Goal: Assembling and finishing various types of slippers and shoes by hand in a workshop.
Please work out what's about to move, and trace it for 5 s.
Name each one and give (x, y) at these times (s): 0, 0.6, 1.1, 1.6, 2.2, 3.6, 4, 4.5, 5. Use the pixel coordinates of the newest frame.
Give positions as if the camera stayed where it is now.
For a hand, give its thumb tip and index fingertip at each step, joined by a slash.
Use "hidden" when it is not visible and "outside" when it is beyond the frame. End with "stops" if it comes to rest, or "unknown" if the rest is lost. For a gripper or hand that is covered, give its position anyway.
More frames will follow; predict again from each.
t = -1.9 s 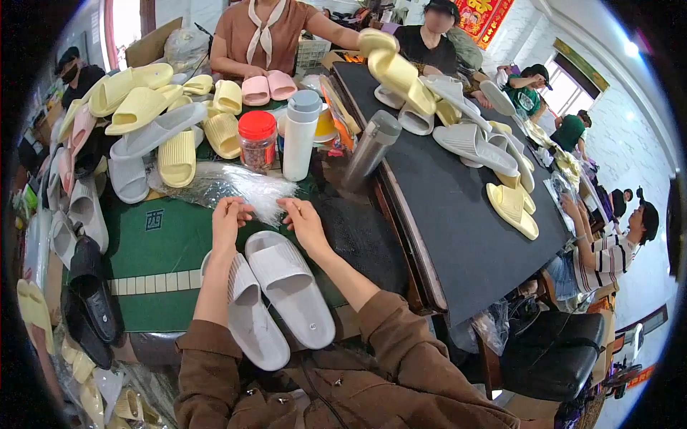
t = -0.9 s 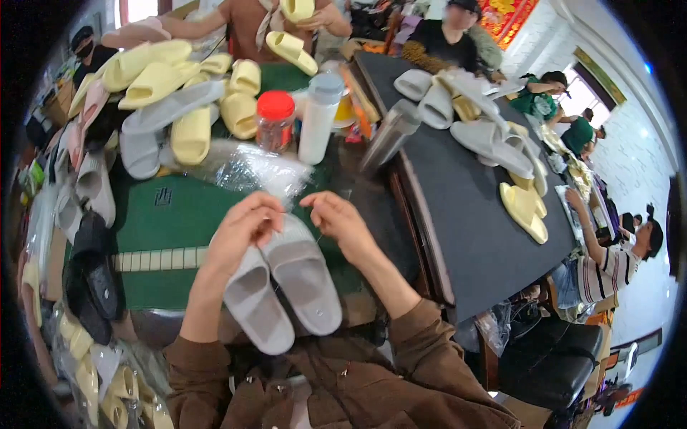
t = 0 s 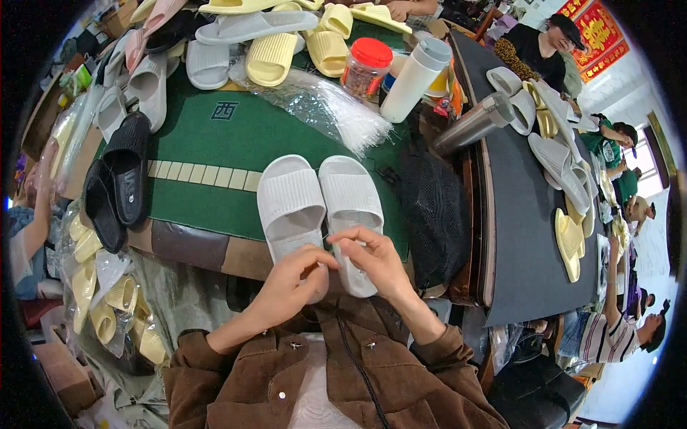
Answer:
light gray slipper: (292, 214) (292, 214) (292, 214) (292, 214) (293, 220) (303, 218) stops
light gray slipper: (352, 218) (352, 218) (352, 218) (352, 218) (354, 215) (364, 243) stops
thin clear plastic tie: (327, 252) (332, 238) (384, 308) (365, 299) (328, 235) hidden hidden hidden (328, 160)
left hand: (324, 274)/(336, 268) (304, 268)/(315, 242) (341, 288)/(348, 279) (316, 292)/(321, 284) (344, 241)/(313, 203) (342, 238)/(323, 224) (339, 244)/(321, 230) (336, 241)/(315, 224) (335, 252)/(319, 216)
right hand: (341, 247)/(331, 242) (379, 240)/(372, 233) (449, 230)/(453, 216) (402, 256)/(394, 249) (342, 215)/(345, 218) (333, 144)/(325, 145) (310, 173)/(331, 168) (310, 169)/(325, 162) (326, 155)/(323, 155)

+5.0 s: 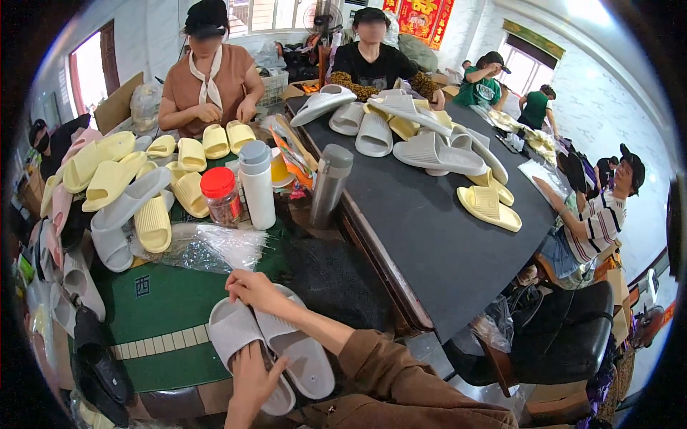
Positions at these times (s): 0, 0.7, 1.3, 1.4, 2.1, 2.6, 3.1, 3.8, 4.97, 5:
light gray slipper: (243, 345) (254, 361) (254, 361) (254, 361) (254, 361) (254, 361) (254, 361) (260, 365) (242, 346) (242, 345)
pale yellow slipper: (488, 208) (488, 208) (488, 208) (488, 208) (488, 208) (488, 208) (488, 208) (488, 208) (434, 249) (437, 245)
pale yellow slipper: (496, 188) (496, 188) (496, 188) (496, 188) (496, 188) (496, 188) (496, 188) (496, 188) (456, 213) (457, 212)
thin clear plastic tie: (234, 292) (235, 287) (230, 278) (229, 281) (241, 280) (242, 283) (246, 284) hidden hidden hidden
left hand: (281, 359)/(253, 339) (238, 295)/(237, 292) (227, 285)/(232, 286) (227, 284)/(232, 285) (241, 287)/(241, 286) (242, 290)/(242, 287) (241, 292)/(240, 289) (244, 298)/(245, 293) (287, 358)/(274, 335) (285, 356)/(273, 334)
right hand: (231, 288)/(229, 289) (235, 285)/(234, 286) (240, 281)/(232, 272) (238, 284)/(230, 274) (250, 275)/(243, 273) (249, 279)/(241, 281) (253, 276)/(246, 277) (443, 249)/(413, 251) (447, 247)/(454, 255) (448, 245)/(455, 252)

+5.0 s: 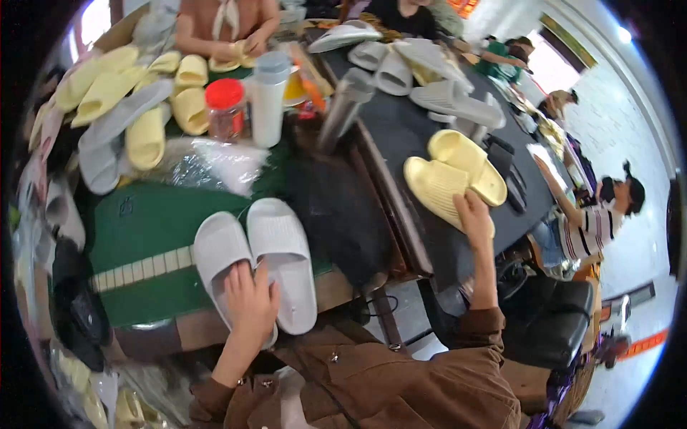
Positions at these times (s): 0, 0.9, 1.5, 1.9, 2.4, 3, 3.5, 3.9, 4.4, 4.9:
light gray slipper: (229, 270) (55, 287) stops
light gray slipper: (281, 264) (81, 266) (90, 259) stops
pale yellow slipper: (444, 193) (443, 201) (260, 289) (221, 292) (222, 289) (212, 290) stops
pale yellow slipper: (469, 166) (463, 172) (267, 216) (258, 247) (261, 256) (264, 265) stops
thin clear plastic tie: hidden hidden hidden hidden hidden (294, 221) (282, 245) (315, 262) (287, 298) (261, 311)
left hand: (271, 287)/(261, 261) (72, 277)/(64, 264) (147, 278)/(141, 256) (171, 276)/(164, 251) (246, 251)/(239, 222) (255, 278)/(252, 252) (282, 302)/(281, 291) (226, 332)/(220, 305) (269, 342)/(271, 314) (264, 346)/(250, 313)
right hand: (455, 196)/(459, 205) (465, 187)/(468, 191) (283, 255)/(284, 245) (240, 266)/(240, 259) (303, 194)/(293, 185) (297, 219)/(289, 218) (289, 238)/(282, 241) (321, 227)/(318, 221) (302, 285)/(296, 286) (275, 286)/(264, 265)

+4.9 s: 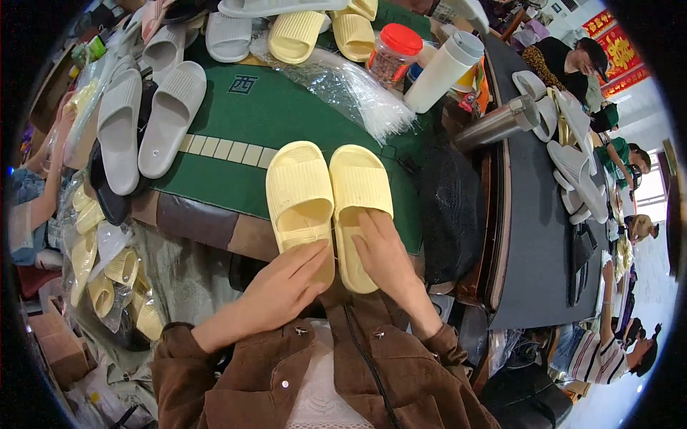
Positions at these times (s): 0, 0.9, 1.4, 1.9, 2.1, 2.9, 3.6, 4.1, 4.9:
pale yellow slipper: (302, 206) (302, 205) (301, 204) (299, 204) (299, 203) (312, 210) (311, 210) (311, 206) (319, 231)
pale yellow slipper: (362, 212) (361, 208) (349, 209) (353, 210) (354, 211) (369, 231) stops
thin clear plastic tie: (335, 255) (333, 224) (323, 177) (314, 133) (315, 133) (337, 138) (337, 138) (339, 146) (338, 153)
left hand: (318, 290)/(326, 251) (350, 245)/(322, 198) (341, 237)/(314, 203) (330, 224)/(310, 200) (331, 223)/(311, 198) (348, 228)/(333, 217) (351, 229)/(330, 217) (342, 241)/(327, 219) (333, 146)/(336, 142)
right hand: (359, 239)/(361, 214) (344, 214)/(345, 204) (334, 223)/(335, 211) (333, 223)/(338, 207) (335, 220)/(338, 211) (404, 173)/(405, 156) (368, 137)/(360, 124) (350, 143)/(344, 141) (348, 150)/(342, 152)

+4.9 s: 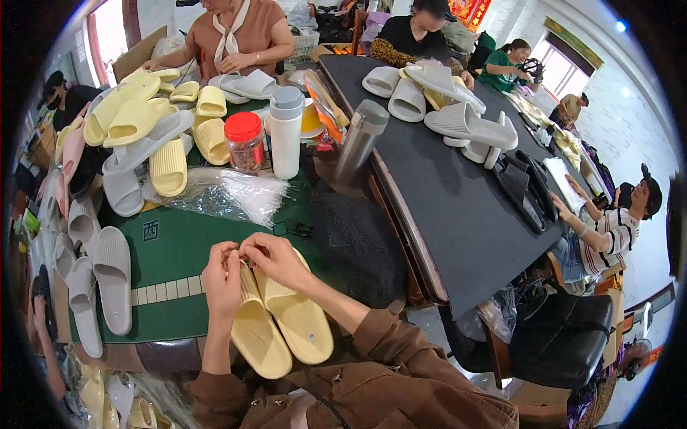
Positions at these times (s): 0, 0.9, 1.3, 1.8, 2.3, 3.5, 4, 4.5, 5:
pale yellow slipper: (253, 325) (253, 325) (253, 325) (253, 325) (253, 325) (253, 325) (260, 328) (246, 307) (248, 306)
black slipper: (523, 193) (523, 193) (523, 193) (523, 193) (523, 193) (523, 193) (523, 193) (509, 190) (445, 263)
black slipper: (539, 184) (539, 184) (539, 184) (539, 184) (539, 184) (539, 184) (539, 184) (531, 180) (491, 224)
left hand: (233, 253)/(235, 247) (242, 254)/(241, 255) (249, 258)/(247, 254) (253, 254)/(252, 251) (247, 252)/(248, 252) (246, 257)/(247, 254) (242, 259)/(243, 246) (270, 334)/(271, 313) (285, 327)/(275, 298)
right hand: (246, 249)/(244, 253) (255, 243)/(247, 240) (253, 251)/(244, 245) (257, 247)/(250, 241) (258, 250)/(254, 243) (254, 246)/(249, 243) (469, 204)/(459, 199) (499, 190)/(509, 202) (453, 289)/(458, 281)

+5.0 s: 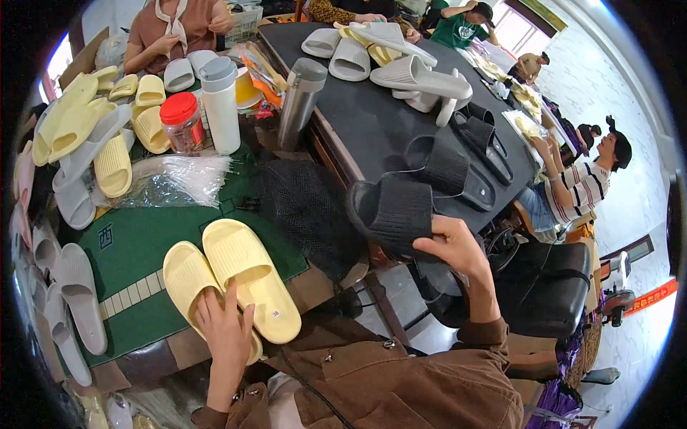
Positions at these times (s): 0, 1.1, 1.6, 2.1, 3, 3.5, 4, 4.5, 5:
pale yellow slipper: (204, 295) (70, 319) (59, 338) (60, 343) (60, 343) (60, 343) hidden hidden hidden
pale yellow slipper: (250, 279) (101, 292) (74, 313) (68, 317) (68, 317) (68, 317) hidden hidden hidden
black slipper: (403, 218) (437, 175) (393, 209) (192, 280) (193, 296) (193, 298) (195, 298) (194, 300) (189, 302)
black slipper: (449, 172) (446, 146) (410, 178) (223, 239) (235, 276) stops
thin clear plastic tie: hidden hidden hidden (221, 278) hidden hidden (125, 249) stops
left hand: (247, 310)/(231, 282) (101, 313)/(87, 296) (79, 339)/(67, 325) (125, 304)/(114, 285) (215, 270)/(200, 242) (217, 272)/(202, 244) (217, 274)/(202, 247) (220, 269)/(201, 247) (210, 269)/(191, 245)
right hand: (415, 245)/(420, 236) (455, 174)/(467, 160) (415, 198)/(419, 195) (205, 256)/(231, 256) (257, 199)/(244, 202) (277, 53)/(259, 41) (217, 195)/(212, 194) (218, 187)/(213, 187) (232, 214)/(221, 212)

